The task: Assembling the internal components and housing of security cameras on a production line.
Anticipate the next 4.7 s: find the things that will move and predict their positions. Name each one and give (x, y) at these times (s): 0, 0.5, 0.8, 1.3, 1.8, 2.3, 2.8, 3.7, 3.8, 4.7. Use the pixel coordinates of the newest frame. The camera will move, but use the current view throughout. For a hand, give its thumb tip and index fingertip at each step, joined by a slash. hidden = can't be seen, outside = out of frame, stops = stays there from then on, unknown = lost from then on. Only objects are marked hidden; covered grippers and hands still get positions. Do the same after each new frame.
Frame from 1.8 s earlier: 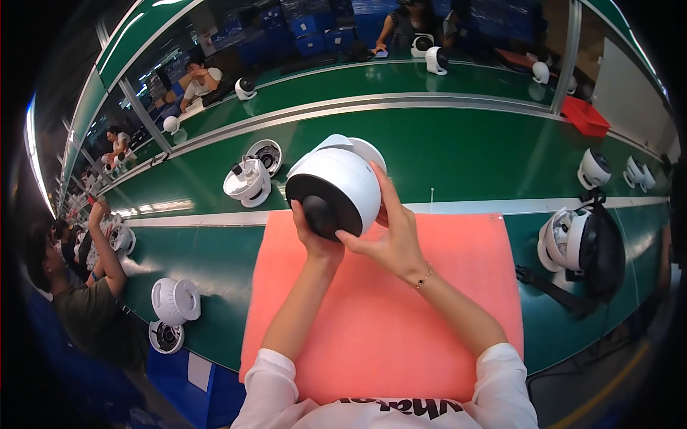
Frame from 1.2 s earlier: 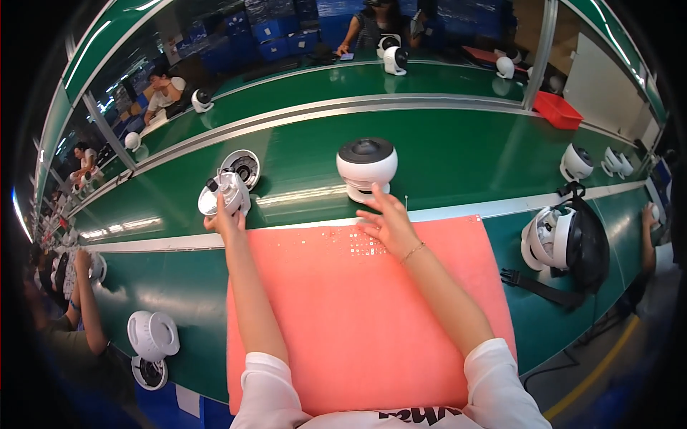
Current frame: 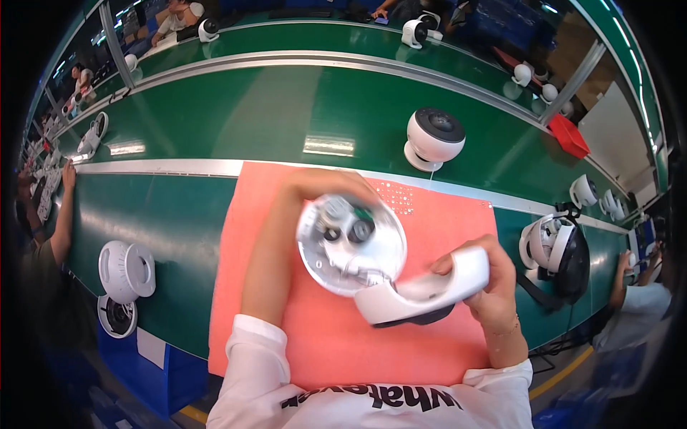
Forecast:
white camera body with stand: (350, 242) (368, 285) stops
black-faced camera front cover: (424, 292) (407, 310) (394, 284) (385, 277) (380, 310) (386, 345) (382, 362) (372, 346) (372, 344) (395, 344)
left hand: (370, 199)/(379, 207) (371, 213)/(367, 198) (338, 320)/(350, 295) (339, 349)/(342, 316) (314, 338)/(305, 298) (355, 372)/(336, 339) (337, 376)/(341, 343) (342, 365)/(328, 329) (332, 364)/(316, 325) (339, 360)/(316, 330)
right hand: (457, 299)/(457, 259) (445, 317)/(435, 281) (425, 262)/(414, 251) (420, 249)/(405, 254) (419, 306)/(409, 272) (400, 374)/(413, 302) (396, 385)/(402, 333) (402, 355)/(398, 310) (404, 360)/(404, 306) (411, 348)/(418, 318)

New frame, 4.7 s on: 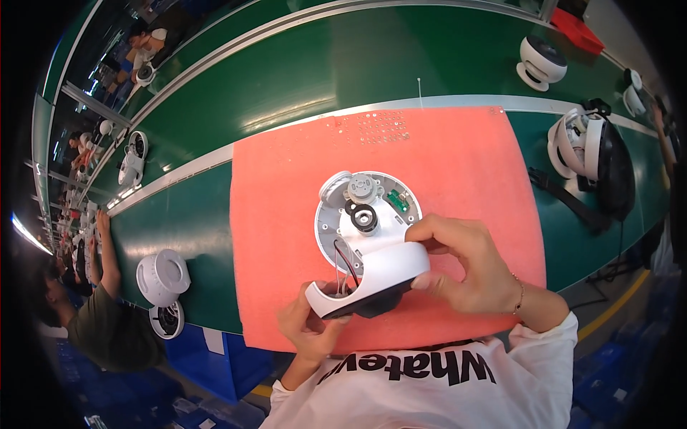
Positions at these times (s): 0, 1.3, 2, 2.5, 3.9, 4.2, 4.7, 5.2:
white camera body with stand: (367, 218) (367, 218) (367, 218) (367, 218) (378, 222) (365, 225) (378, 223) (324, 182)
black-faced camera front cover: (368, 283) (336, 296) (360, 236) (415, 233) (354, 220) (342, 225) (349, 221) (324, 240)
left hand: (348, 311)/(322, 281) (320, 270)/(311, 235) (339, 205)/(358, 214) (369, 279)/(366, 250) (359, 249)/(308, 250) (359, 248)/(304, 249) (348, 252)/(307, 247) (361, 257)/(320, 163)
right hand: (408, 289)/(410, 251) (404, 273)/(403, 190) (430, 197)/(414, 161) (464, 242)/(458, 177) (400, 181)/(419, 174) (410, 251)/(368, 228) (405, 180)/(401, 146) (365, 233)/(374, 147)

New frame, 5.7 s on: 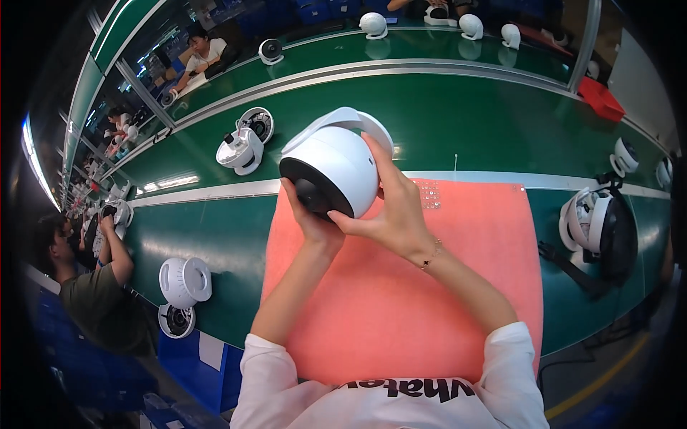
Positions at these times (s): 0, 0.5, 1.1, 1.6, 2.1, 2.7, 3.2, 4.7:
white camera body with stand: (343, 156) (425, 145) (446, 145) stops
black-faced camera front cover: (318, 189) (427, 125) (448, 125) stops
white camera body with stand: (239, 151) (239, 151) (262, 137) (327, 169) (391, 292) (381, 277) (388, 276) (396, 292)
black-faced camera front cover: (255, 124) (255, 124) (293, 111) (407, 182) (420, 295) (406, 294) (398, 298) (393, 295)
left hand: (278, 179)/(312, 154) (306, 129)/(291, 142) (238, 143)/(244, 146) (292, 145)/(307, 150) (435, 263)/(436, 268) (358, 341)/(369, 316) (376, 329)/(358, 300) (377, 321)/(339, 314)
right hand: (337, 218)/(367, 136) (436, 133)/(434, 140) (375, 193)/(375, 164) (440, 219)/(436, 217) (454, 294)/(450, 255) (441, 301)/(437, 253) (429, 292)/(430, 271) (424, 259)/(452, 270)

